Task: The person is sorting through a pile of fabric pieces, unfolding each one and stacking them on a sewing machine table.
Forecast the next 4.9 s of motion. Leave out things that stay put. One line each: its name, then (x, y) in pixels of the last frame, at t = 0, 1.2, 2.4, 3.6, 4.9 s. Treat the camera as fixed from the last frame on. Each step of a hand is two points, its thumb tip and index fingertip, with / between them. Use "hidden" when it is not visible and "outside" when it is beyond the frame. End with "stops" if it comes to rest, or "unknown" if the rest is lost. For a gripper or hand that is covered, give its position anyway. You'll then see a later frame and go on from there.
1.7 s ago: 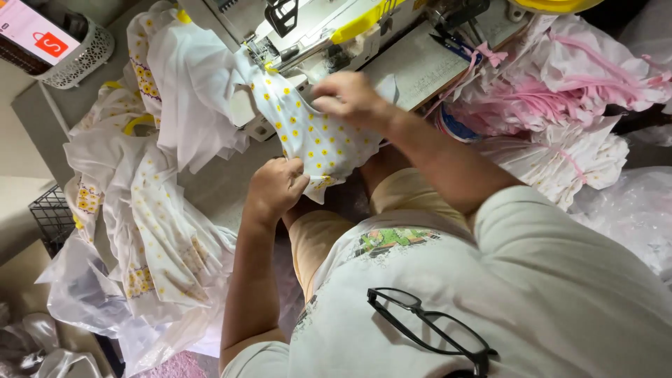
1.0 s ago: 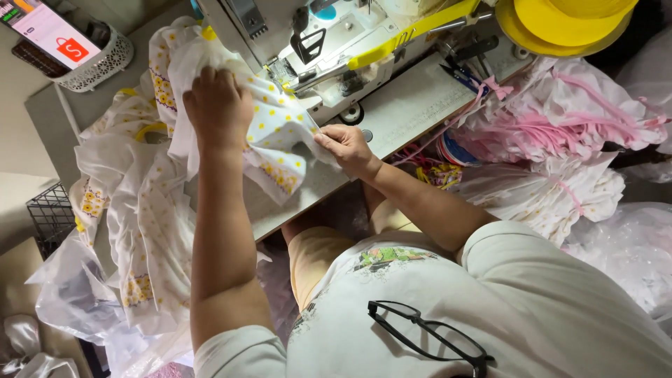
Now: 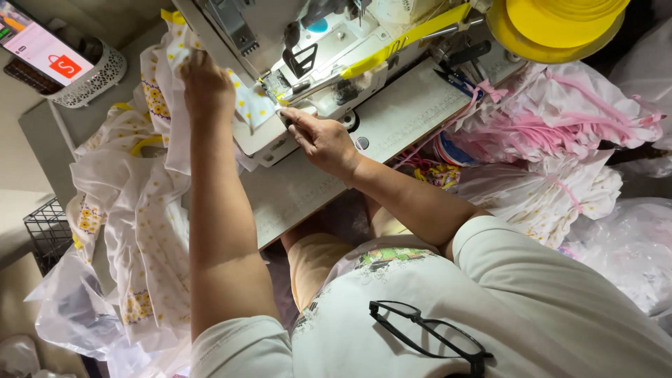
white garment with yellow dots and trim: (220, 97) (198, 247) (274, 174) (277, 155) (215, 136)
left hand: (219, 67)/(203, 49) (308, 229)/(311, 218) (286, 119)/(271, 91) (268, 120)/(249, 94) (234, 139)/(233, 129)
right hand: (292, 128)/(283, 108) (218, 205)/(208, 195) (346, 149)/(349, 152) (327, 160)/(331, 165) (297, 117)/(288, 114)

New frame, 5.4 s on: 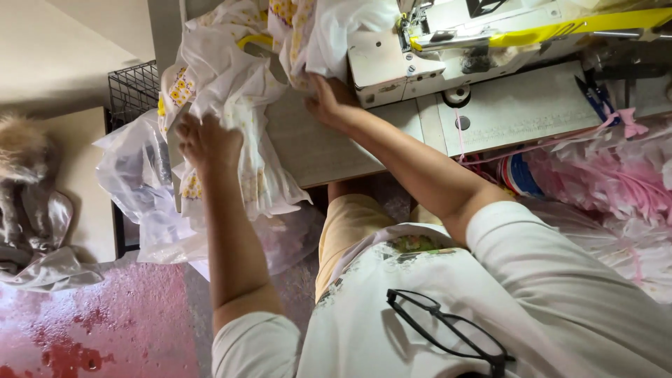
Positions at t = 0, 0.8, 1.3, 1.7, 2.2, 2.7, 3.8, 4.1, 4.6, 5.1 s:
white garment with yellow dots and trim: (323, 40) outside stops
white garment with yellow dots and trim: (242, 131) (269, 131) (302, 108) (327, 118) (332, 121) (350, 95) (353, 86) (380, 106) (370, 97) (360, 98)
left hand: (232, 133)/(214, 119) (232, 90)/(213, 59) (252, 42)/(251, 34) (373, 71)/(387, 66) (401, 83)/(408, 58) (357, 122)/(365, 104) (382, 166)/(392, 162) (369, 164)/(378, 164) (368, 166)/(378, 155) (359, 38)/(354, 38)
right hand: (308, 102)/(308, 72) (315, 140)/(313, 139) (382, 144)/(369, 138) (395, 143)/(398, 145) (413, 142)/(407, 141) (427, 121)/(420, 126) (433, 136)/(417, 110) (533, 135)/(527, 138) (423, 112)/(419, 122) (423, 114)/(417, 122)

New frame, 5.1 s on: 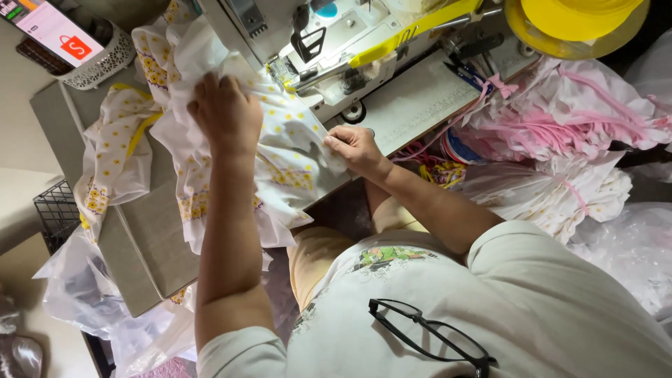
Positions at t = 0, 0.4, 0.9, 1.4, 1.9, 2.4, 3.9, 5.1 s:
white garment with yellow dots and trim: (257, 147) (248, 139) (230, 128) (240, 150) (289, 168) (267, 148) (246, 141) (263, 127)
left hand: (241, 93)/(237, 94) (250, 88)/(241, 73) (246, 77)/(238, 58) (252, 177)/(244, 172) (278, 198)/(281, 188) (257, 210)/(249, 191) (300, 138)/(302, 112) (306, 158)/(298, 124)
right hand: (325, 138)/(325, 146) (319, 138)/(311, 125) (303, 116)/(295, 104) (296, 147)/(289, 145) (377, 143)/(380, 149) (378, 111)/(417, 102) (305, 149)/(302, 117) (353, 161)/(355, 167)

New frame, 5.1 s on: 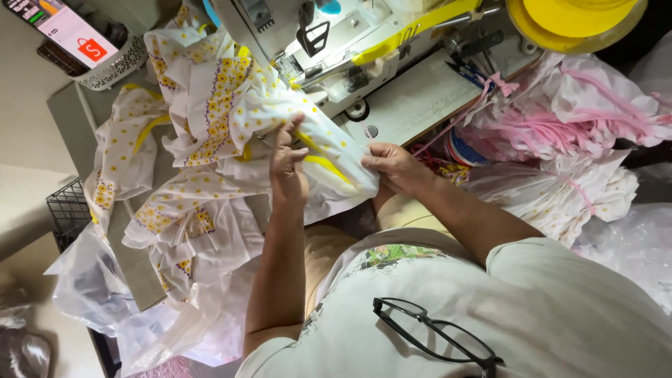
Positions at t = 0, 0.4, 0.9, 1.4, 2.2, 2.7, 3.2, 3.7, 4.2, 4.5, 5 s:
white garment with yellow dots and trim: (268, 121) (272, 119) (274, 107) (252, 125) (175, 134) (144, 132) (118, 131) (179, 58) stops
white garment with yellow dots and trim: (194, 220) (194, 220) (194, 220) (194, 220) (194, 220) (182, 206) (168, 186) (168, 201) (119, 250) (121, 276) (240, 217)
left hand: (310, 153)/(302, 119) (269, 100)/(261, 79) (314, 177)/(306, 144) (276, 195)/(284, 166) (170, 171)/(174, 162) (223, 238)/(217, 227) (170, 213)/(160, 206) (155, 227)/(150, 209) (68, 272)/(49, 272) outside (250, 198)/(243, 182)
right hand: (356, 155)/(358, 161) (330, 156)/(334, 160) (336, 139)/(328, 120) (333, 131)/(322, 116) (248, 177)/(254, 177) unknown

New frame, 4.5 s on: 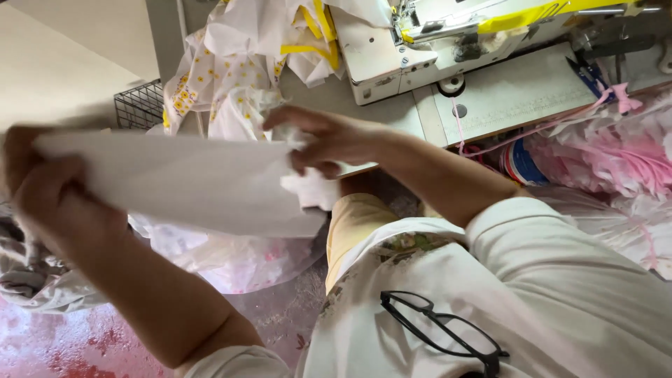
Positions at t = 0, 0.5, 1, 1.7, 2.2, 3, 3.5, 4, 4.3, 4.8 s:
white garment with yellow dots and trim: (200, 178) (302, 161) (360, 93) (379, 109) (377, 94) (375, 59) (403, 90) (379, 82) (365, 59) (357, 27)
left hand: (85, 163)/(73, 151) (311, 148)/(310, 130) (363, 25)/(363, 12) (399, 79)/(399, 47) (370, 134)/(373, 106) (380, 137)/(396, 117) (390, 151)/(385, 150) (361, 91)/(357, 95) (356, 20)/(351, 15) (379, 62)/(377, 32)
right hand: (291, 162)/(264, 123) (379, 160)/(375, 158) (389, 140)/(401, 137) (430, 130)/(425, 133) (419, 122)/(415, 129) (408, 106)/(405, 78) (485, 87)/(484, 93) (415, 97)/(411, 108) (411, 91)/(407, 102) (409, 101)/(409, 77)

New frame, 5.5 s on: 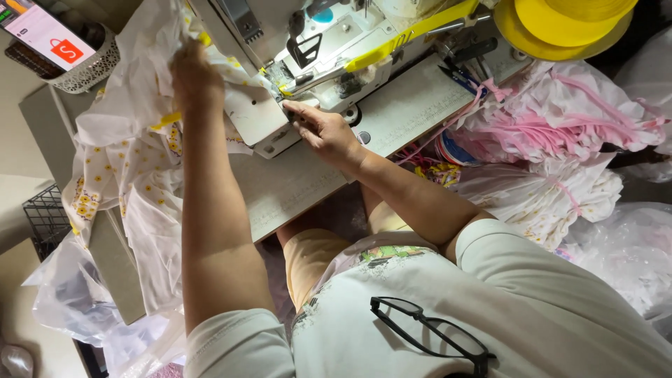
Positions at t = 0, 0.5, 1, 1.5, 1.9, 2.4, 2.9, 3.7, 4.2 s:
white garment with yellow dots and trim: (210, 68) (282, 156) (232, 192) (238, 178) (263, 145) (290, 139) (281, 145) (270, 123) (270, 124)
left hand: (199, 66)/(202, 46) (297, 169)/(280, 141) (288, 199)/(282, 193) (224, 176)/(219, 171) (271, 128)/(272, 106) (285, 119)/(277, 109) (315, 164)/(301, 147) (251, 88)/(238, 66) (307, 194)/(306, 192)
right hand: (298, 126)/(286, 103) (319, 179)/(315, 180) (237, 206)/(221, 201) (266, 201)/(264, 179) (307, 169)/(303, 170) (334, 135)/(336, 138) (330, 145)/(337, 152) (318, 141)/(314, 114) (329, 157)/(327, 157)

